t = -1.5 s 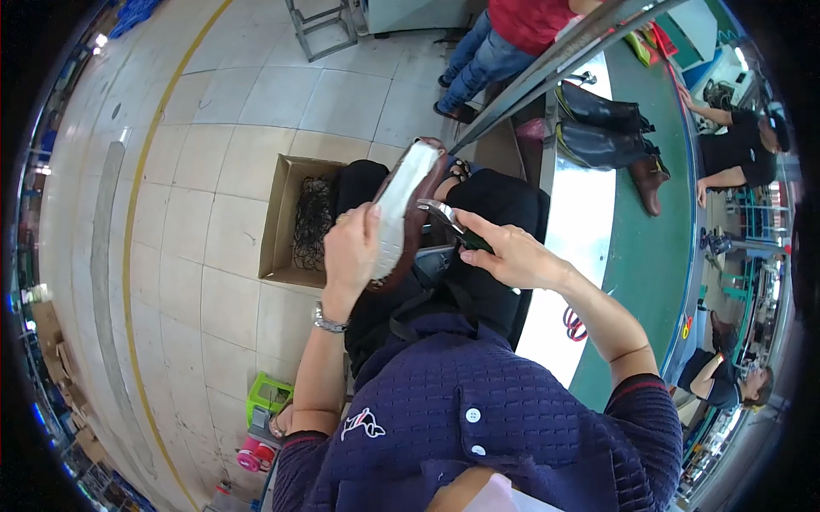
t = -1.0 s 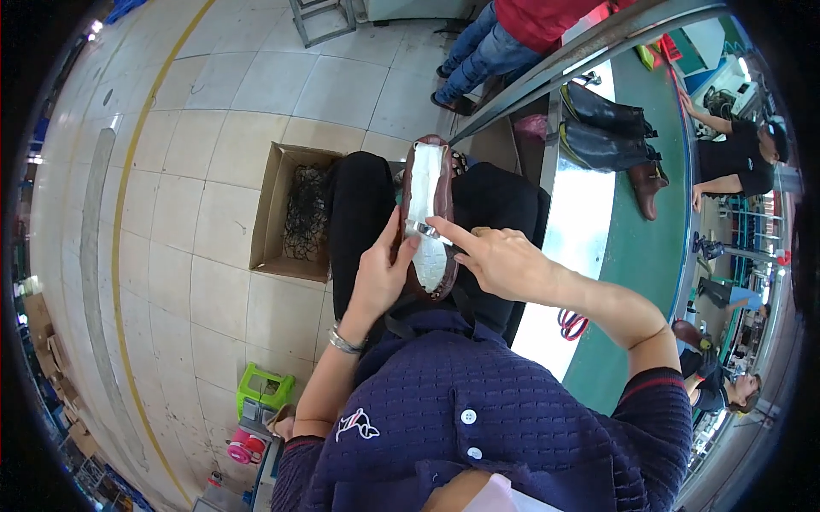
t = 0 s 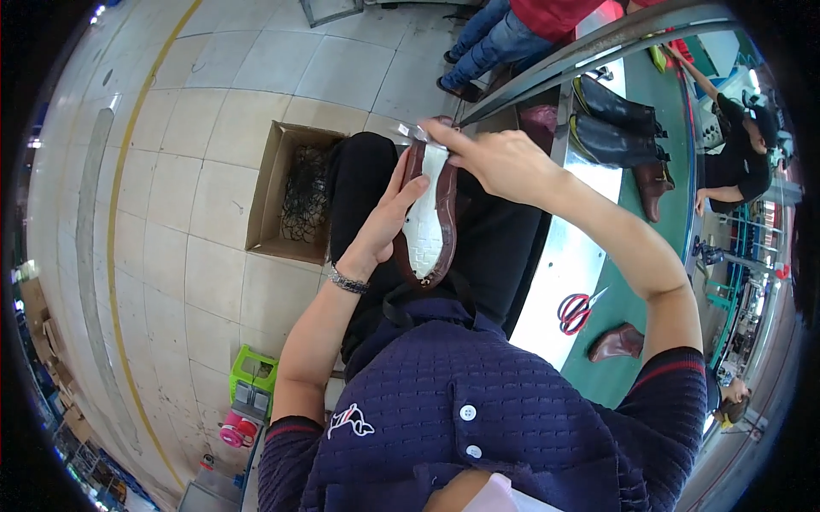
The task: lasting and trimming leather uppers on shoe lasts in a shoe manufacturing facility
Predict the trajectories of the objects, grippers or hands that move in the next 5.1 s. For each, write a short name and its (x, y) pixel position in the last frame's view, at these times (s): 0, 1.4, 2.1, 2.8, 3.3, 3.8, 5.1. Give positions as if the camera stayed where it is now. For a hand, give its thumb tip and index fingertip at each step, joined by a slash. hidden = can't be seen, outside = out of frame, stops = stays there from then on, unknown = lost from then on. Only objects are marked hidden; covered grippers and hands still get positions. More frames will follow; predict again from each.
brown leather ankle boot on a last: (428, 205) (425, 204) (428, 200) (429, 200) (424, 202) (455, 228) (454, 287)
green-handled lasting pliers: (429, 138) (411, 190) (417, 213) (432, 244) (483, 198) (516, 281) (483, 323)
left hand: (423, 176)/(413, 151) (409, 205)/(408, 182) (430, 257)/(433, 230) (426, 259)/(433, 240) (427, 186)/(420, 164) (452, 291)/(429, 187) (469, 266)/(459, 252)
right hand: (454, 161)/(422, 113) (450, 211)/(407, 163) (455, 233)/(410, 185) (460, 254)/(398, 240) (488, 224)/(493, 176) (504, 287)/(499, 278) (470, 324)/(490, 349)

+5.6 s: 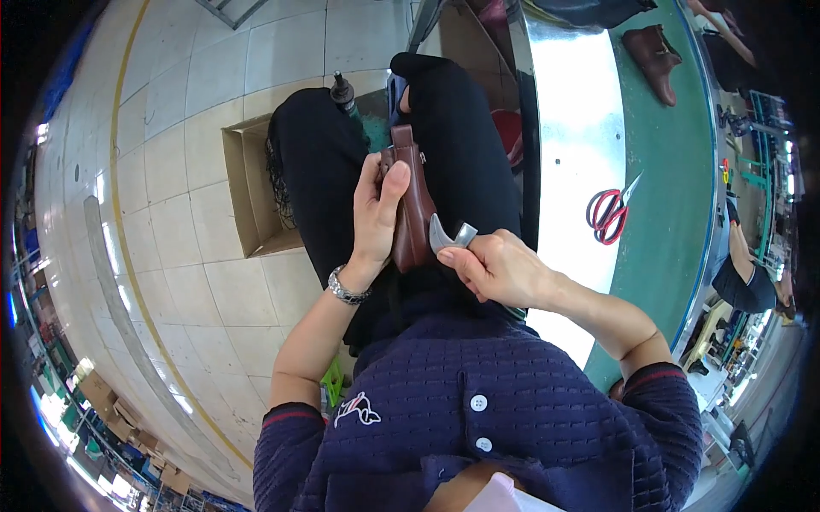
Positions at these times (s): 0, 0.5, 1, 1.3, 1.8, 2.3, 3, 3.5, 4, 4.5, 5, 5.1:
brown leather ankle boot on a last: (411, 207) (412, 235) (405, 208) (404, 211) (417, 224) (414, 203) (428, 231) (431, 219) (572, 204) (476, 124) (403, 189) (401, 199)
green-handled lasting pliers: (464, 243) (472, 251) (461, 241) (467, 242) (471, 237) (465, 230) (467, 236) (566, 178) (561, 204) stops
left hand: (401, 166)/(410, 162) (414, 187)/(415, 179) (405, 162)/(412, 166) (394, 155)/(407, 159) (406, 168)/(415, 170) (402, 148)/(410, 159) (404, 168)/(411, 170) (355, 150)/(408, 153) (464, 196)/(453, 171) (480, 200)/(457, 167) (383, 160)/(431, 155) (385, 168)/(431, 158)
right hand: (440, 254)/(475, 286) (451, 258)/(494, 283) (440, 250)/(481, 283) (448, 240)/(476, 281) (445, 241)/(497, 271) (440, 229)/(475, 277) (447, 247)/(495, 261) (566, 190)/(572, 174) (490, 229)/(485, 223) (486, 220)/(494, 219) (437, 273)/(444, 183) (438, 274)/(442, 190)

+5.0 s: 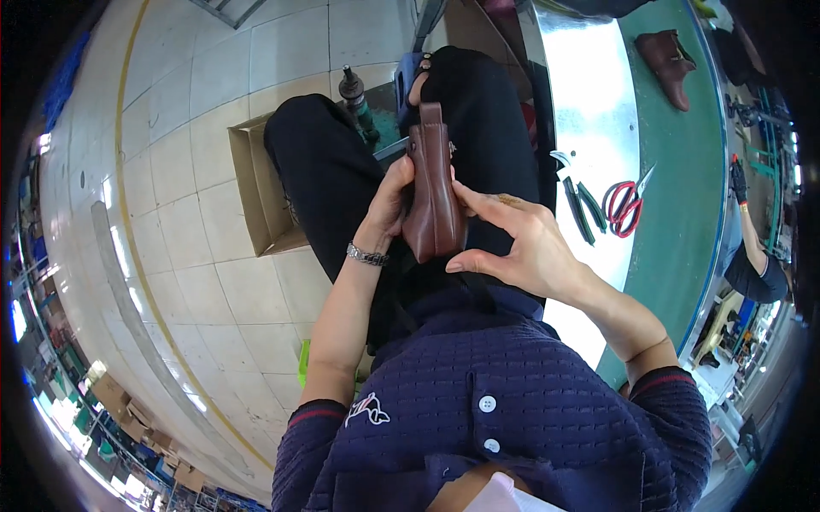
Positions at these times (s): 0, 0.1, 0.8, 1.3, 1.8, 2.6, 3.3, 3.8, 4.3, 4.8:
brown leather ankle boot on a last: (433, 192) (432, 200) (462, 201) (580, 247) (593, 219) (701, 244) (718, 246) stops
brown leather ankle boot on a last: (666, 67) (666, 67) (666, 67) (666, 67) (666, 67) (666, 67) (666, 67) (666, 67) (666, 67) (681, 95)
green-handled lasting pliers: (575, 196) (575, 196) (575, 196) (575, 196) (575, 196) (575, 196) (570, 194) (580, 154) (581, 79) (583, 78)
red-handled scissors: (628, 202) (628, 202) (628, 202) (628, 202) (628, 202) (628, 202) (601, 178) (609, 137) (611, 76) (604, 59)
left hand: (396, 157)/(443, 150) (398, 165)/(443, 153) (406, 178)/(449, 149) (456, 305)/(508, 166) (616, 272)/(598, 84) unknown
right hand: (456, 272)/(460, 180) (456, 273)/(458, 186) (486, 254)/(473, 198) (496, 182)/(464, 189) (559, 154)/(530, 141) (652, 247)/(658, 251) (560, 238)/(582, 205) (560, 166)/(582, 149) (563, 90)/(587, 80) (649, 40)/(674, 44)

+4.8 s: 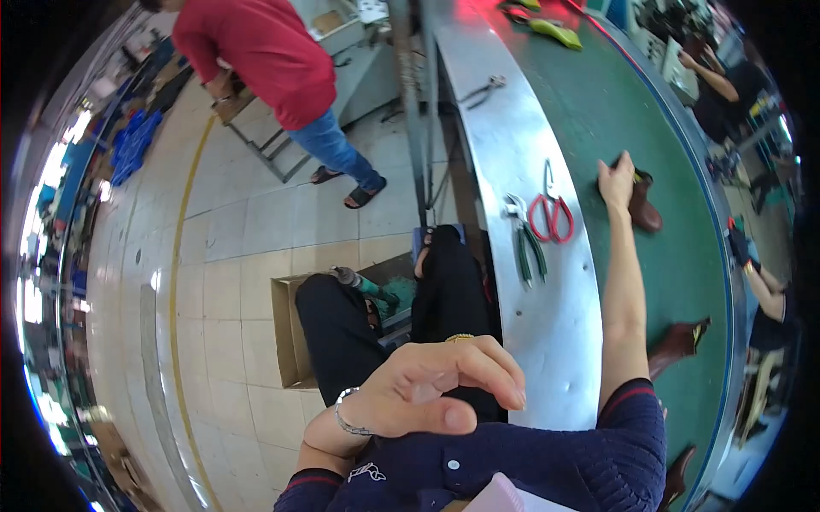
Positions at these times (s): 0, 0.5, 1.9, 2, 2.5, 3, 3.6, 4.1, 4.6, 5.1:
brown leather ankle boot on a last: (637, 202) (637, 212) (387, 339) (353, 323) (324, 331) (344, 311) (347, 311) (352, 314) (350, 310) (356, 317)
green-handled lasting pliers: (525, 238) (525, 238) (525, 238) (525, 238) (522, 243) (389, 287) (350, 273) (348, 270) (309, 246) (316, 253)
thin black tie band: hidden hidden hidden hidden (302, 305) (335, 285) (342, 291) (344, 295) (343, 290) (347, 289)
left hand: (467, 421)/(508, 398) (378, 389)/(409, 376) (405, 383)/(360, 315) (378, 374)/(336, 318) (310, 304)/(321, 299) (311, 280)/(314, 257) (327, 260)/(334, 245) (328, 258)/(335, 246) (329, 261)/(332, 244) (330, 266)/(333, 245)
right hand: (597, 161)/(620, 151) (657, 190)/(659, 190) (403, 385)/(399, 332) (429, 334)/(430, 293) (517, 249)/(535, 233) (401, 310)/(402, 264) (365, 295)/(360, 257) (375, 288)/(364, 254) (358, 268)/(327, 223) (354, 277)/(329, 233)

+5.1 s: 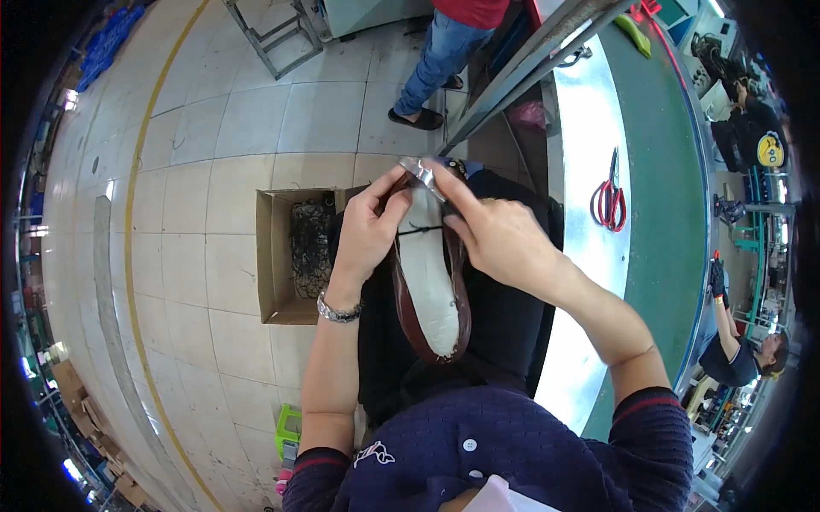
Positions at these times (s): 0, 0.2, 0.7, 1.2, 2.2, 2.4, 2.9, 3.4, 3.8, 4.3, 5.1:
brown leather ankle boot on a last: (429, 269) (425, 266) (422, 270) (418, 267) (431, 261) (433, 270) (433, 271) (433, 271) (481, 207) (467, 166) (476, 183)
green-handled lasting pliers: (433, 187) (492, 197) (582, 292) (583, 294) (583, 294) (583, 294) (583, 294) (583, 294) (583, 279) (573, 254) (529, 194)
red-handled scissors: (610, 196) (610, 196) (610, 196) (609, 198) (482, 319) (524, 323) (603, 215) (602, 205) stops
thin black tie band: (420, 230) (417, 220) (408, 218) (404, 217) (421, 217) (420, 223) (431, 238) hidden hidden hidden hidden
left hand: (404, 197)/(405, 168) (402, 208)/(382, 166) (419, 265)/(384, 222) (390, 266)/(372, 287) (406, 276)/(399, 272) (420, 248)/(395, 208) (416, 250)/(407, 248) (283, 266)/(247, 251) (502, 214)/(488, 169) (470, 116)/(449, 120) (479, 214)/(478, 152)
right hand: (454, 223)/(438, 159) (497, 226)/(496, 162) (583, 289)/(594, 274) (600, 204)/(608, 206) (467, 327)/(480, 352) (512, 345)/(523, 346) (597, 227)/(611, 219) (588, 276)/(598, 267) (571, 294)/(583, 277) (556, 270)/(553, 234) (521, 224)/(521, 174)

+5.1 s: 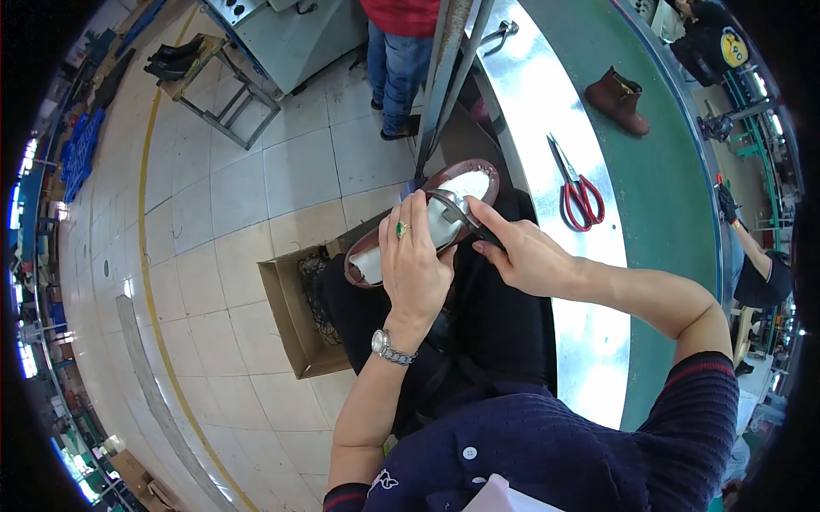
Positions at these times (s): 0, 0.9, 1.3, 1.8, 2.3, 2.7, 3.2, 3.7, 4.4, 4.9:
brown leather ankle boot on a last: (423, 223) (418, 219) (414, 222) (410, 226) (416, 223) (410, 226) (408, 235) (420, 281) (396, 312) (392, 317)
green-handled lasting pliers: (471, 220) (473, 132) (462, 178) (439, 160) (429, 210) (401, 202) (389, 238) (463, 240) (395, 339) (390, 339)
left hand: (443, 245)/(417, 192) (445, 238)/(426, 199) (444, 233)/(426, 198) (436, 234)/(429, 205) (415, 246)/(397, 206) (408, 252)/(393, 218) (401, 267)/(346, 213) (420, 311)/(343, 250) (391, 329)/(369, 300) (376, 288)/(374, 254)
right hand: (481, 246)/(468, 196) (478, 175)/(469, 118) (480, 193)/(461, 144) (468, 212)/(440, 158) (469, 223)/(430, 167) (442, 232)/(412, 164) (422, 244)/(391, 185) (482, 249)/(474, 206) (447, 339)/(392, 309) (453, 323)/(391, 300)

